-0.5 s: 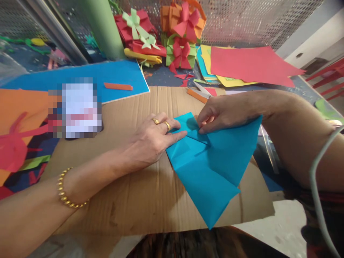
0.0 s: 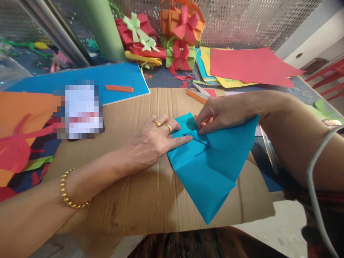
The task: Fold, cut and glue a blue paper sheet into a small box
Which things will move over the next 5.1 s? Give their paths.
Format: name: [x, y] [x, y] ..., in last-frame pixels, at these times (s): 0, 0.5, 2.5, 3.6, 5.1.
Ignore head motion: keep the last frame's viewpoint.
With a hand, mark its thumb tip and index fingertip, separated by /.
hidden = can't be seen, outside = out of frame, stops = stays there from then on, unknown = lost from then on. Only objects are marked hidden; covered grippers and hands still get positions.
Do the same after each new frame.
folded turquoise blue paper sheet: [210, 162] [208, 163] [209, 164] [204, 164] [203, 171]
left hand: [175, 139]/[190, 137] [174, 139]/[192, 137] [182, 141]/[190, 133] [161, 126]/[176, 130] [170, 141]/[177, 148]
right hand: [200, 133]/[211, 134] [200, 135]/[211, 134] [237, 117]/[220, 128] [183, 126]/[196, 139] [183, 131]/[194, 142]

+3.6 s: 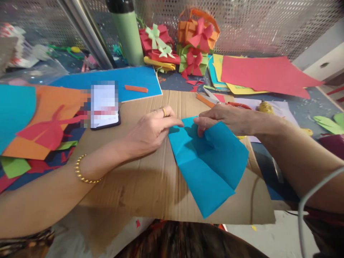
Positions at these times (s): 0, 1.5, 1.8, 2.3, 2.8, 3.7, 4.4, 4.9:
folded turquoise blue paper sheet: [207, 163] [205, 169] [205, 168] [205, 171] [208, 171] [213, 173] [213, 174] [210, 172]
left hand: [170, 124]/[183, 129] [177, 138]/[183, 146] [179, 138]/[182, 146] [176, 133]/[189, 130] [177, 130]/[188, 132] [179, 131]/[189, 133] [176, 134]/[191, 134] [177, 135]/[190, 133]
right hand: [190, 126]/[201, 139] [190, 129]/[199, 142] [193, 126]/[206, 141] [195, 140]/[196, 140] [201, 135]/[201, 139] [199, 135]/[206, 136] [199, 133]/[203, 137] [193, 130]/[204, 135]

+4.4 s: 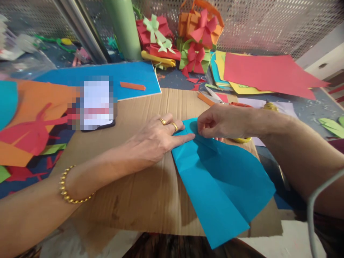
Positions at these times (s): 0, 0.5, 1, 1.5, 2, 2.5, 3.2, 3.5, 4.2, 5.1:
folded turquoise blue paper sheet: [216, 181] [212, 179] [215, 178] [205, 172] [203, 171] [199, 175] [209, 170] [215, 172] [215, 164] [211, 164]
left hand: [177, 137]/[192, 136] [177, 138]/[191, 135] [189, 140]/[187, 139] [189, 144]/[190, 140] [181, 143]/[194, 138] [180, 145]/[195, 140] [188, 147]/[198, 144] [190, 149]/[200, 145] [190, 149]/[206, 147] [193, 150]/[210, 148]
right hand: [200, 135]/[205, 140] [194, 132]/[206, 138] [235, 121]/[229, 127] [228, 135]/[223, 141] [240, 179]/[221, 183] [243, 149]/[235, 153] [244, 157]/[218, 149] [228, 149]/[222, 156] [232, 138]/[232, 143] [228, 138]/[230, 140]

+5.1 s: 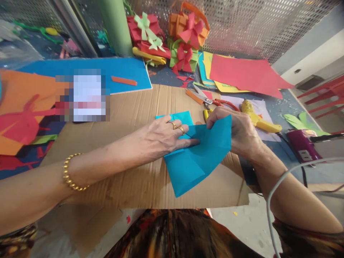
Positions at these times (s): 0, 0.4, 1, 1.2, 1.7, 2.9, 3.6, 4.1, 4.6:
folded turquoise blue paper sheet: [195, 152] [195, 152] [195, 150] [195, 150] [194, 149] [195, 147] [194, 148] [193, 146] [179, 145]
left hand: [180, 140]/[195, 139] [180, 141]/[193, 140] [177, 137]/[190, 133] [178, 140]/[193, 138] [178, 140]/[192, 139] [177, 140]/[188, 137] [178, 142]/[192, 141] [177, 140]/[196, 140] [140, 148]/[158, 137]
right hand: [208, 128]/[210, 130] [208, 129]/[209, 131] [209, 129]/[209, 130] [210, 129]/[209, 130] [210, 128]/[210, 130] [210, 127]/[209, 128] [208, 126]/[208, 128] [208, 127]/[206, 128] [204, 139]/[200, 139]

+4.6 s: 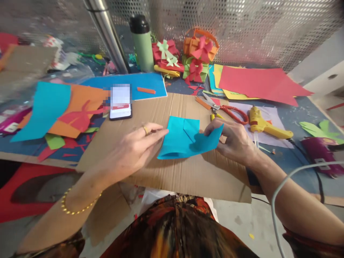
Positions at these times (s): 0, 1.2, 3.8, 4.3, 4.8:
folded turquoise blue paper sheet: [187, 140] [175, 162] [171, 169] [173, 170] [170, 167]
left hand: [156, 139]/[170, 132] [160, 179]/[175, 153] unknown
right hand: [210, 138]/[205, 138] [184, 141]/[173, 145] [177, 142]/[176, 144] [176, 144]/[173, 146] [175, 144]/[176, 146]

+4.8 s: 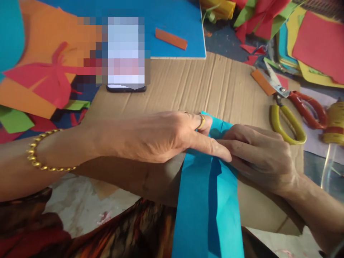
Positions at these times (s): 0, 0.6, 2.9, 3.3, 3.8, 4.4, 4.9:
folded turquoise blue paper sheet: [210, 188] [211, 191] [212, 182] [214, 184] [236, 187] [220, 194] [210, 195]
left hand: [193, 140]/[213, 163] [195, 142]/[194, 161] [190, 139]/[193, 147] [197, 147]/[184, 153] [197, 143]/[193, 161] unknown
right hand: [216, 148]/[212, 149] [213, 145]/[220, 145] [224, 153]/[214, 155] [221, 156]/[211, 152] [228, 156]/[208, 150] [218, 158]/[213, 158] [224, 157]/[212, 153]

